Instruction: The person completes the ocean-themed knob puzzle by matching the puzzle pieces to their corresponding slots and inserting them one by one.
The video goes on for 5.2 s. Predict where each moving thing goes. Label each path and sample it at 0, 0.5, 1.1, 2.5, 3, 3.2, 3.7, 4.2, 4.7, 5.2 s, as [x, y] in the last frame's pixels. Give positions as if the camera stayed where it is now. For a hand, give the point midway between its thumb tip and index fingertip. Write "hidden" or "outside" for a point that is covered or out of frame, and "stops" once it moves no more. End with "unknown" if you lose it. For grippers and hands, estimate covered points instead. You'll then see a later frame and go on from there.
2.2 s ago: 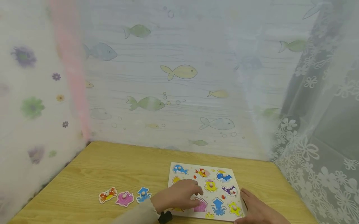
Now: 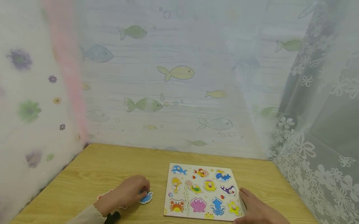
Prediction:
blue squid puzzle piece: [146, 197] [162, 197] [187, 200] [219, 210] [219, 210] [219, 209] [219, 208] [217, 206] stops
left hand: [147, 193] [163, 192] [188, 196] [218, 205] [219, 205] [219, 206] [218, 205] [194, 198] [163, 194] [142, 193]

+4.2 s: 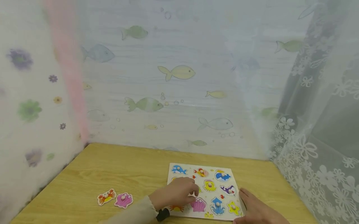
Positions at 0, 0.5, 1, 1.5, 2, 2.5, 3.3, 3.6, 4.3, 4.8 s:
pink shell puzzle piece: [123, 200] [123, 200] [123, 200] [123, 200] [126, 200] [126, 200] [133, 198] [143, 198] [168, 197] [183, 199]
left hand: [194, 198] [163, 194] [141, 193] [128, 195] [127, 198] [126, 198] [133, 195] [142, 195] [165, 195] [182, 197]

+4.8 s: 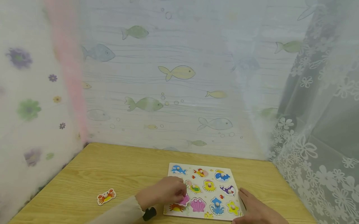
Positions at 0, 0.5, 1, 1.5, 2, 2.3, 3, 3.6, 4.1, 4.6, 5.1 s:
pink shell puzzle piece: [183, 199] [194, 203] [198, 205] stops
left hand: [182, 197] [192, 201] [196, 203] [198, 204] [198, 204] [192, 202] [162, 198] [133, 194] [115, 191] [106, 194] [107, 195]

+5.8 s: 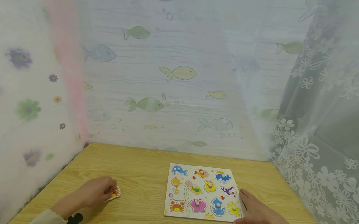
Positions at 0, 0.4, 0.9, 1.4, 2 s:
orange crab puzzle piece: [113, 194] [126, 193] [148, 194] [166, 200] [177, 206]
left hand: [112, 194] [125, 192] [146, 193] [164, 198] [175, 204]

